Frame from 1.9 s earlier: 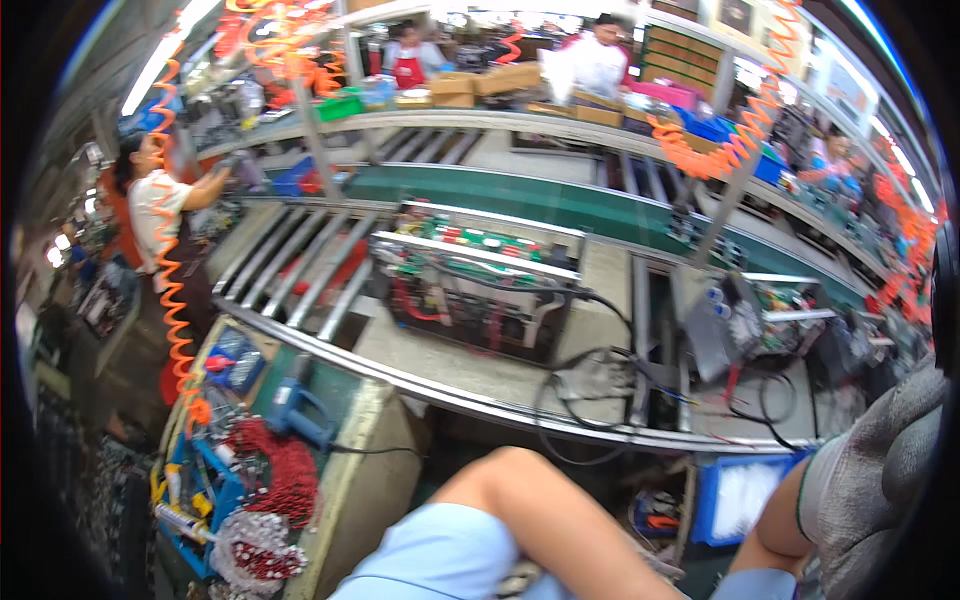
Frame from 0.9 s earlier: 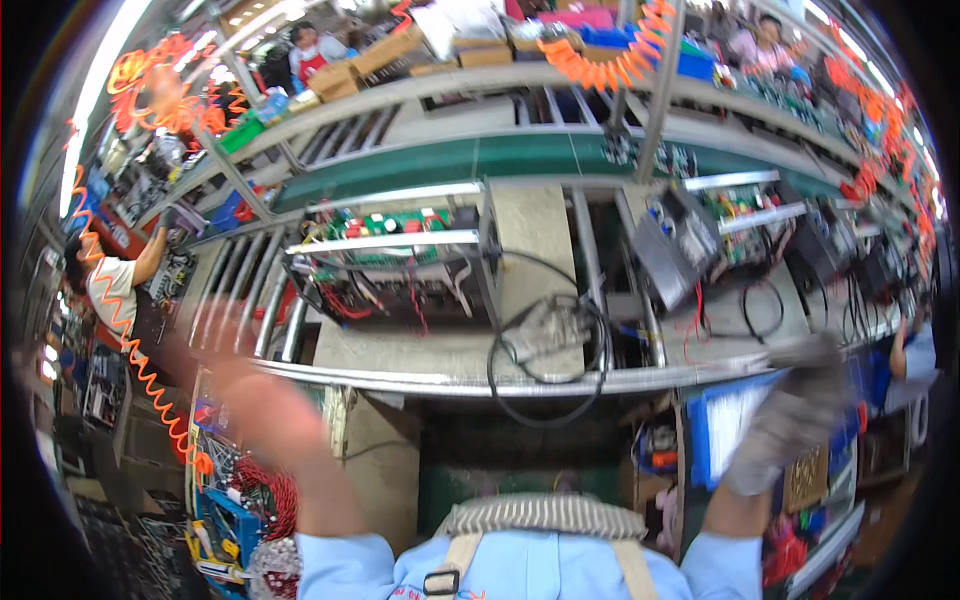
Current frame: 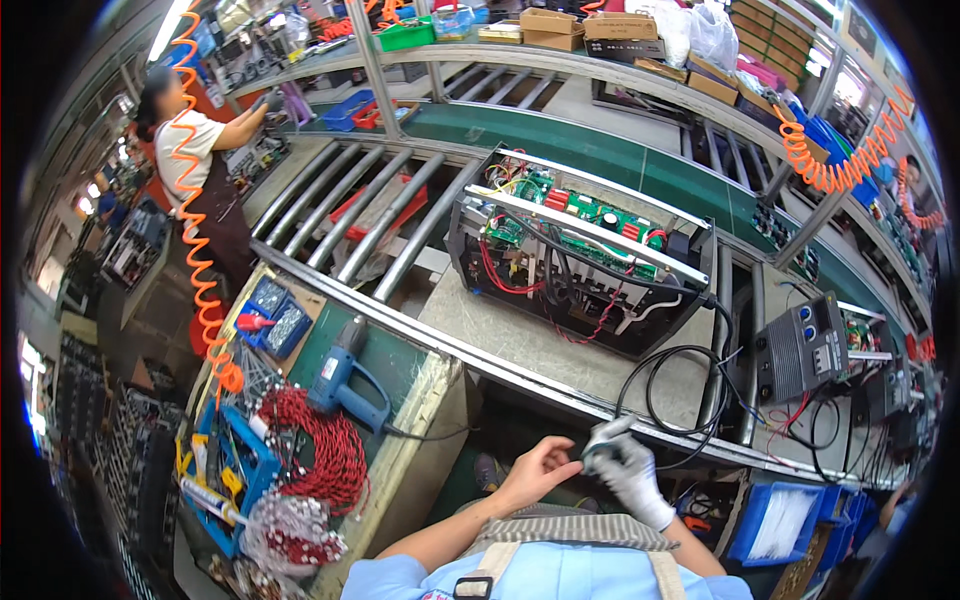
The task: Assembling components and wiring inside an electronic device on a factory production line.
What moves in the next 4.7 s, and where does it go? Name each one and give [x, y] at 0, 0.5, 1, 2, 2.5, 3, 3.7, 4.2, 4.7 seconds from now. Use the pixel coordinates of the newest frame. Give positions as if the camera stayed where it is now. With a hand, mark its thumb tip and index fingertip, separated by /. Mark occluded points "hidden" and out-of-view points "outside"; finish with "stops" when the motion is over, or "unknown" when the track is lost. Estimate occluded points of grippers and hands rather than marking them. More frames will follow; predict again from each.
open welding machine chassis: [578, 255] [578, 255] [578, 255] [578, 255] [578, 255] [578, 255] [565, 231] [576, 233] [585, 218]
grey work glove: [606, 447] [557, 409] [535, 376] [531, 340] hidden hidden hidden hidden hidden
left hand: [576, 463]/[570, 449] [580, 453]/[594, 438] [540, 417]/[530, 412] [517, 358]/[524, 336] [522, 310]/[522, 289] [547, 304]/[566, 288] [480, 284]/[485, 299] [503, 281]/[503, 299] [455, 321]/[491, 314]
right hand: [594, 455]/[597, 450] [576, 452]/[572, 445] [551, 403]/[552, 396] [514, 418]/[523, 424] [494, 420]/[508, 427] [503, 424]/[514, 429] [574, 248]/[582, 205] [603, 258]/[607, 214] [487, 432]/[506, 416]

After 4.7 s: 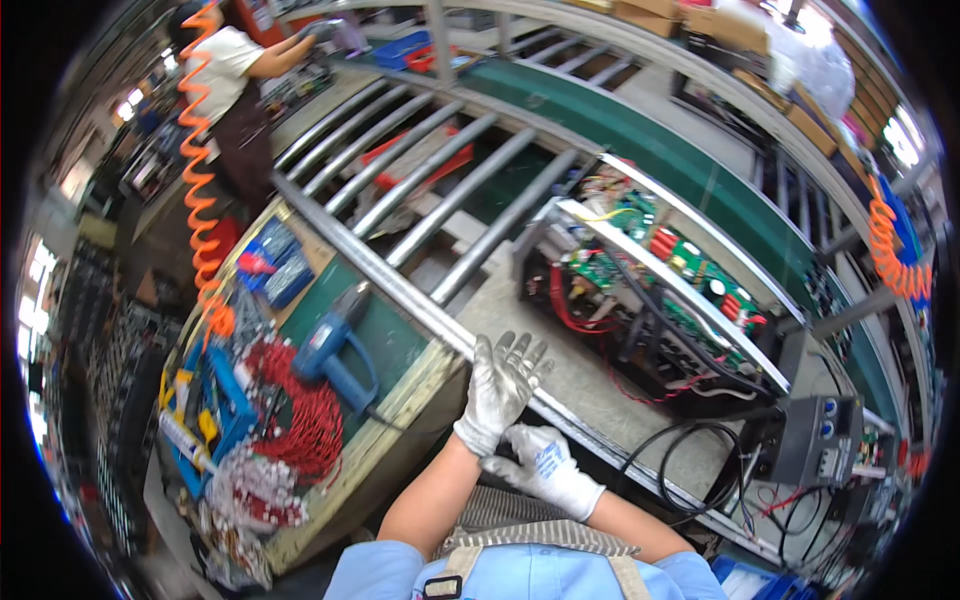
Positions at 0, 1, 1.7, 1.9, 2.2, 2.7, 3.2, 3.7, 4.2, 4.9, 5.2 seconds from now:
blue heat gun: [327, 345] [326, 320] [544, 413] [566, 449] [528, 446] [514, 316] [512, 308] [510, 308] [528, 319] [542, 324] [545, 323]
left hand: [480, 340]/[520, 333] [293, 367]/[308, 367] [497, 446]/[515, 433] [502, 333]/[509, 323] [540, 255]/[543, 254] [630, 259]/[629, 256] [636, 265]/[635, 264] [637, 275]/[641, 273] [643, 284]/[649, 282] stops
right hand: [486, 464]/[509, 451] [336, 376]/[349, 339] [501, 461]/[507, 429] [524, 492]/[541, 470] [499, 487]/[521, 467] [484, 397]/[516, 365] [486, 383]/[507, 361] [483, 387]/[508, 359] [488, 396]/[523, 370] [500, 399]/[538, 374] [503, 402]/[542, 376]

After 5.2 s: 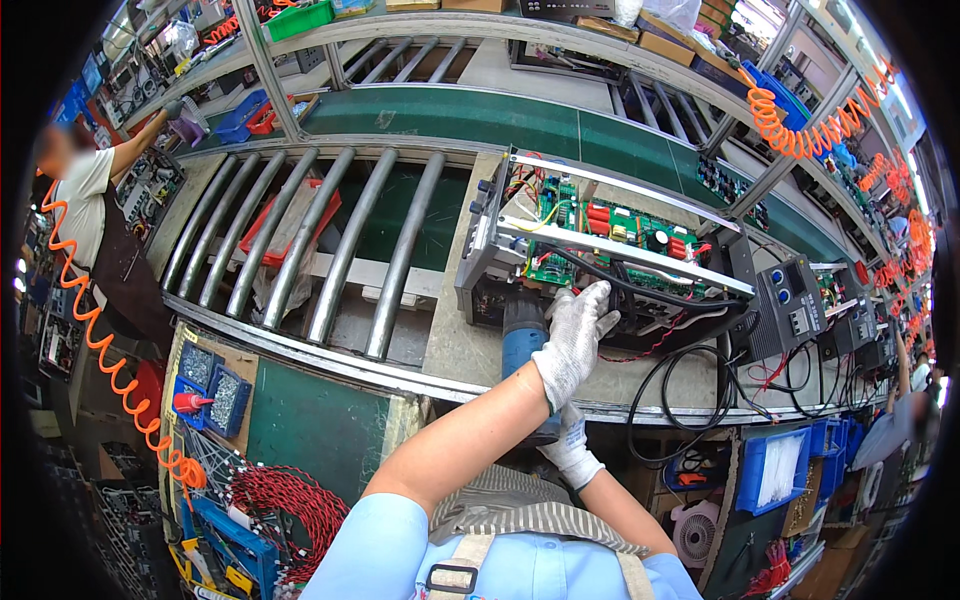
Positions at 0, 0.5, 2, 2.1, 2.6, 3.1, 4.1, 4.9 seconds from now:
right hand: [522, 423]/[541, 386] [520, 418]/[530, 387] [544, 407]/[546, 379] [534, 412]/[540, 382] [561, 391]/[536, 377] stops

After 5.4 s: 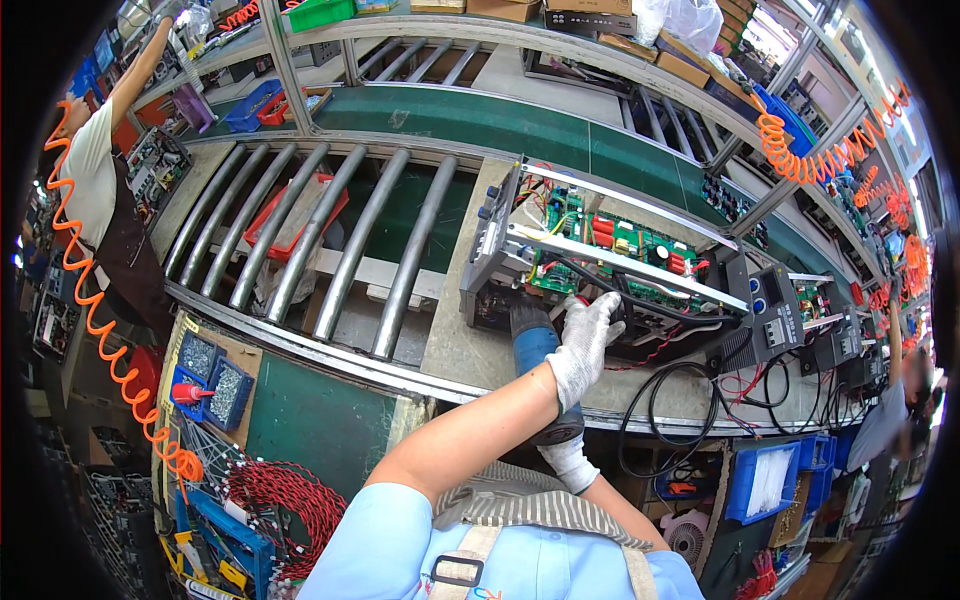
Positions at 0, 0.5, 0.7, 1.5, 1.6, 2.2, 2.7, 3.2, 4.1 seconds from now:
blue heat gun: [535, 349] [546, 347] [546, 347] [529, 349] [536, 348] [515, 347] [498, 417] [453, 448] [321, 367]
left hand: [614, 296]/[597, 290] [617, 290]/[607, 288] [617, 290]/[609, 288] [613, 291]/[605, 287] [615, 291]/[599, 286] [606, 292]/[602, 286] [481, 486]/[474, 469] [495, 529]/[480, 517] outside
right hand: [559, 399]/[544, 378] [547, 401]/[551, 371] [549, 400]/[555, 370] [526, 411]/[531, 384] [542, 400]/[541, 374] [506, 423]/[517, 399] [505, 473]/[502, 439] [476, 498]/[450, 477] [387, 440]/[361, 417]

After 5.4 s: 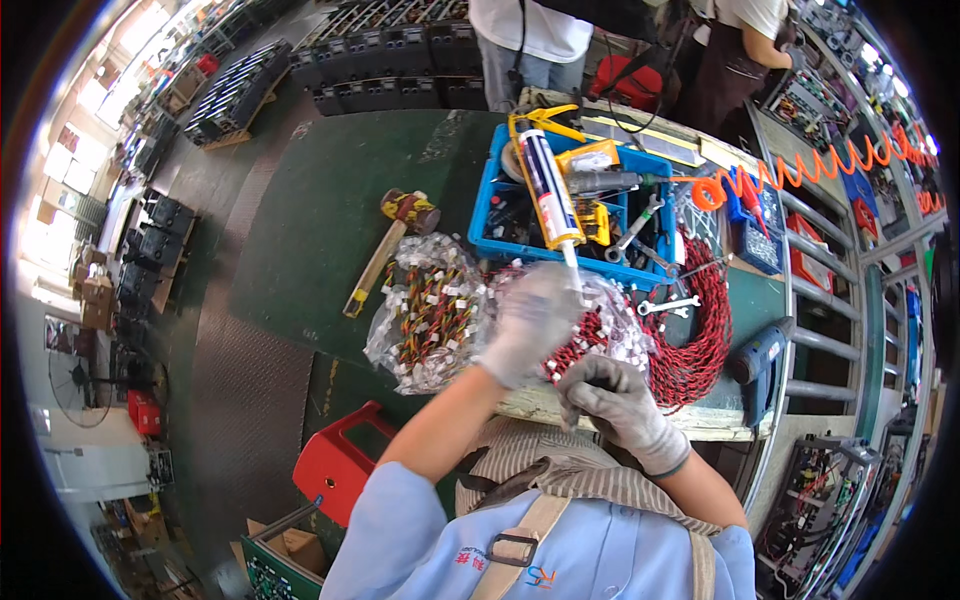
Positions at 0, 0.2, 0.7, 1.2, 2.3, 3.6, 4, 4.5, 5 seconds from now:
short multicolored wire harness: hidden hidden hidden hidden [533, 256] [837, 456] [832, 468] [825, 400] [849, 403]
long red-black twisted wire: hidden hidden hidden hidden [698, 254] [795, 510] [839, 494] [861, 445] [863, 448]
short red wire with white connectors: hidden hidden [577, 286] [555, 281] [540, 266] [840, 455] [834, 462] [824, 398] [850, 399]
left hand: [564, 296]/[562, 280] [468, 301]/[449, 290] [406, 278]/[405, 269] [556, 282]/[560, 283] [548, 253]/[553, 261] [833, 473]/[828, 469] [829, 473]/[839, 468] [826, 412]/[822, 418] [850, 406]/[848, 409]
right hand: [575, 386]/[568, 383] [670, 341]/[664, 339] [588, 300]/[592, 278] [564, 302]/[569, 289] [708, 261]/[710, 259] [784, 530]/[781, 522] [828, 486]/[830, 480] [851, 457]/[853, 453] [846, 460]/[849, 460]

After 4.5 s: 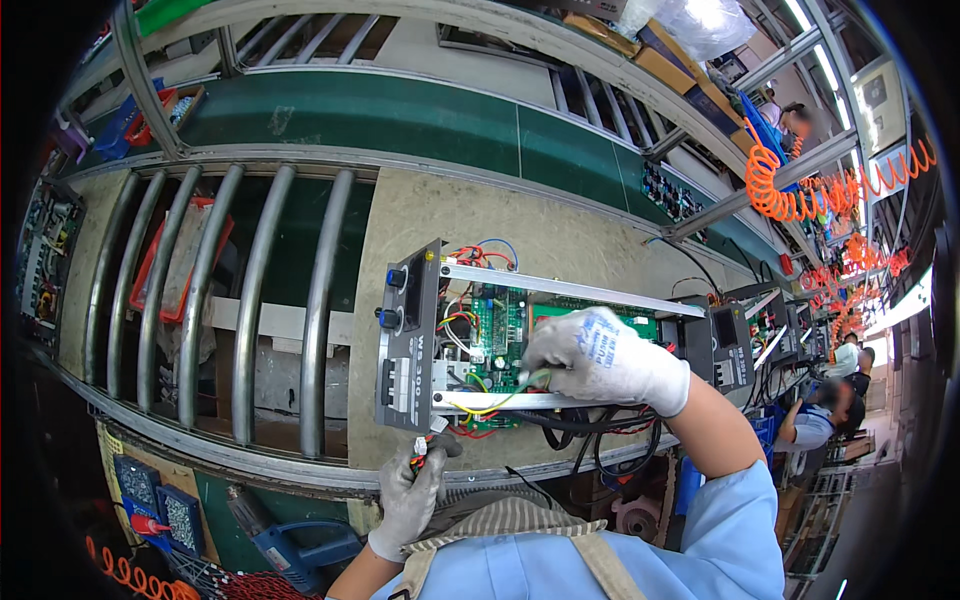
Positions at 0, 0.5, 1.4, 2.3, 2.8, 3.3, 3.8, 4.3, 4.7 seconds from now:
short multicolored wire harness: [420, 454] [430, 467] [563, 463] [668, 397] [590, 487] [569, 392] [591, 367] [577, 370] [586, 342]
long red-black twisted wire: [528, 375] [536, 329] [690, 429] [579, 302] [579, 302] [579, 302] hidden hidden hidden
short red wire with white connectors: [417, 462] [423, 479] [553, 467] [654, 406] [531, 491] [490, 445] [468, 421] [474, 410] [467, 407]
left hand: [441, 451]/[451, 448] [437, 460]/[441, 442] [561, 481]/[578, 452] [656, 414]/[658, 391] [549, 502]/[541, 469] [514, 447]/[520, 436] [484, 424]/[491, 405] [491, 422]/[503, 407] [490, 417]/[498, 401]
right hand: [543, 379]/[537, 364] [544, 374]/[547, 363] [735, 398]/[736, 389] [685, 414]/[689, 373] [600, 501]/[578, 439] [556, 398]/[570, 385] [523, 300]/[540, 297] [536, 310]/[545, 302] [526, 305]/[524, 290]

